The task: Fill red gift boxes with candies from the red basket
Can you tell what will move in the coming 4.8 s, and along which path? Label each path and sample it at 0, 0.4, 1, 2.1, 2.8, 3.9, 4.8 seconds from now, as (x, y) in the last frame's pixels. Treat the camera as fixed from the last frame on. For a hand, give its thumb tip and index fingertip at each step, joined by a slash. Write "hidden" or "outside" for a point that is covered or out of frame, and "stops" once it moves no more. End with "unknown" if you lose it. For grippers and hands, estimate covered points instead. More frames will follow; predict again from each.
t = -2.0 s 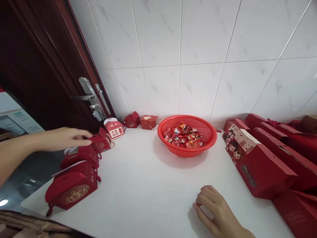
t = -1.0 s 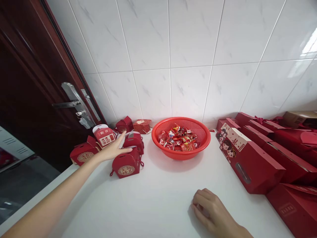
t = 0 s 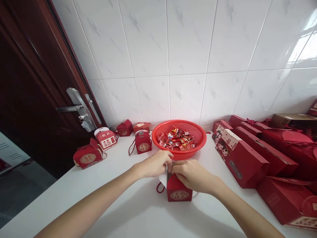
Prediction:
red gift box with gold emblem and red cord handles: (179, 187) (184, 184) (184, 184) (181, 180) (178, 178) stops
flat red snack packet with gold print: (186, 147) (186, 147) (186, 147) (186, 147) (186, 147) (186, 147) (183, 130)
left hand: (162, 169)/(171, 177) (167, 166)/(177, 163) (183, 192)/(179, 159) (182, 175)/(177, 164) (175, 151)/(176, 147) (173, 144)/(175, 142) (185, 134)/(182, 132)
right hand: (181, 172)/(175, 179) (188, 176)/(193, 171) (188, 188)/(193, 173) (193, 184)/(191, 163) (185, 126)/(187, 128) (185, 130)/(186, 131) (190, 127)/(191, 126)

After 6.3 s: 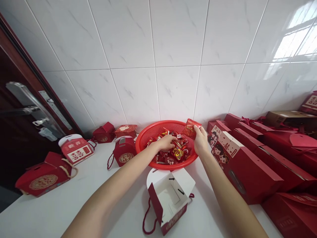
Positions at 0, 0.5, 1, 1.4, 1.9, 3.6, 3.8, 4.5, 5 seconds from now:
red gift box with gold emblem and red cord handles: (169, 201) (169, 201) (169, 201) (169, 201) (169, 201) (170, 203) (170, 203) (169, 202) (174, 209)
flat red snack packet with gold print: (191, 129) (192, 129) (190, 130) (189, 130) (189, 131) hidden (181, 170) (161, 235) (161, 235)
left hand: (173, 147)/(178, 144) (168, 145)/(166, 143) (168, 157)/(167, 148) (168, 155)/(168, 150) (169, 154)/(166, 150) (166, 193)/(168, 185) (151, 207)/(154, 181) (143, 220)/(154, 182) unknown

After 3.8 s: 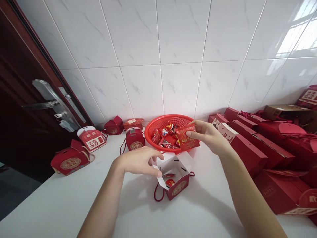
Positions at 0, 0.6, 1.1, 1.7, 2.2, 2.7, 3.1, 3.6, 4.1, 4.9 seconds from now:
red gift box with gold emblem and red cord handles: (175, 179) (174, 179) (179, 183) (179, 184) (180, 184) (176, 179) (176, 179) (180, 170) (181, 178) (206, 150)
flat red snack packet with gold print: (187, 138) (173, 180) (173, 180) hidden hidden hidden hidden hidden hidden hidden
left hand: (162, 175)/(162, 160) (156, 185)/(162, 162) unknown
right hand: (186, 132)/(186, 131) (178, 150)/(179, 153) (189, 177)/(194, 167) (187, 200)/(193, 181) (184, 181)/(184, 165) unknown

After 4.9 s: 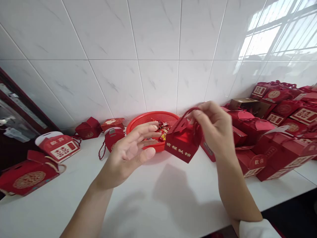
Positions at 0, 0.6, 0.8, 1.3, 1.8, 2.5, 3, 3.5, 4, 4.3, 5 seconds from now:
red gift box with gold emblem and red cord handles: (183, 139) (257, 148) (253, 147) (252, 145) (251, 146) (248, 151) stops
red gift box with gold emblem and red cord handles: (114, 139) (114, 139) (114, 139) (114, 139) (114, 139) (114, 139) (114, 139) (114, 139) (112, 146) (121, 160) (163, 172)
left hand: (155, 148)/(158, 129) (161, 154)/(168, 138) (162, 156)/(168, 141) (163, 159)/(172, 143) (166, 162)/(174, 151) (168, 165)/(174, 152) (174, 186)/(182, 176) unknown
right hand: (196, 112)/(197, 117) (281, 120)/(291, 120) (275, 124)/(282, 124) (264, 122)/(269, 123) (263, 126)/(269, 127) (263, 128)/(266, 129) (175, 166)/(183, 176) (171, 181)/(180, 184) (170, 177)/(177, 183) (163, 169)/(163, 172) (163, 169)/(163, 157)

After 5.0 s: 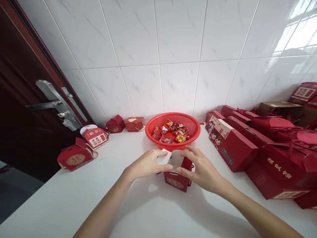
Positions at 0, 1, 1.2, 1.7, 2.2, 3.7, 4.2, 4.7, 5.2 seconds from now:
red gift box with gold emblem and red cord handles: (178, 172) (179, 175) (179, 173) (178, 173) (176, 169) (172, 166) stops
left hand: (173, 167)/(170, 156) (184, 179)/(181, 163) (182, 175)/(178, 156) (181, 178)/(176, 155) (180, 177)/(174, 157) (184, 134)/(185, 127) (175, 134)/(173, 133) (177, 134)/(172, 132) (173, 125)/(175, 125)
right hand: (177, 169)/(178, 157) (188, 164)/(187, 157) (187, 161)/(189, 158) (185, 165)/(184, 158) (186, 170)/(184, 154) (185, 117)/(186, 116) (185, 117)/(186, 118) (185, 117)/(185, 118) (181, 123)/(181, 123)

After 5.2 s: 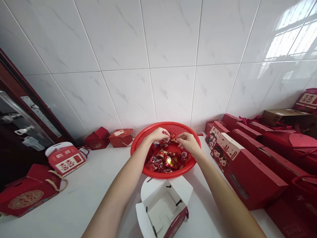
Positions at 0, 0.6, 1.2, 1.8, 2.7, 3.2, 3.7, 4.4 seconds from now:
yellow and red wrapped candy: (170, 161) (170, 161) (170, 161) (170, 161) (170, 161) (175, 142) stops
small bunch of red and white wrapped candies: (174, 141) (179, 144) (184, 131) stops
left hand: (169, 140)/(170, 140) (178, 157)/(180, 152) (174, 137)/(170, 139) (176, 135)/(174, 134) (165, 158)/(169, 153) (170, 143)/(168, 141) (170, 167)/(165, 159) (171, 174)/(173, 163)
right hand: (177, 140)/(178, 139) (179, 138)/(179, 136) (180, 130)/(181, 131) (179, 130)/(181, 129) (186, 127)/(187, 127) (185, 127)/(186, 128) stops

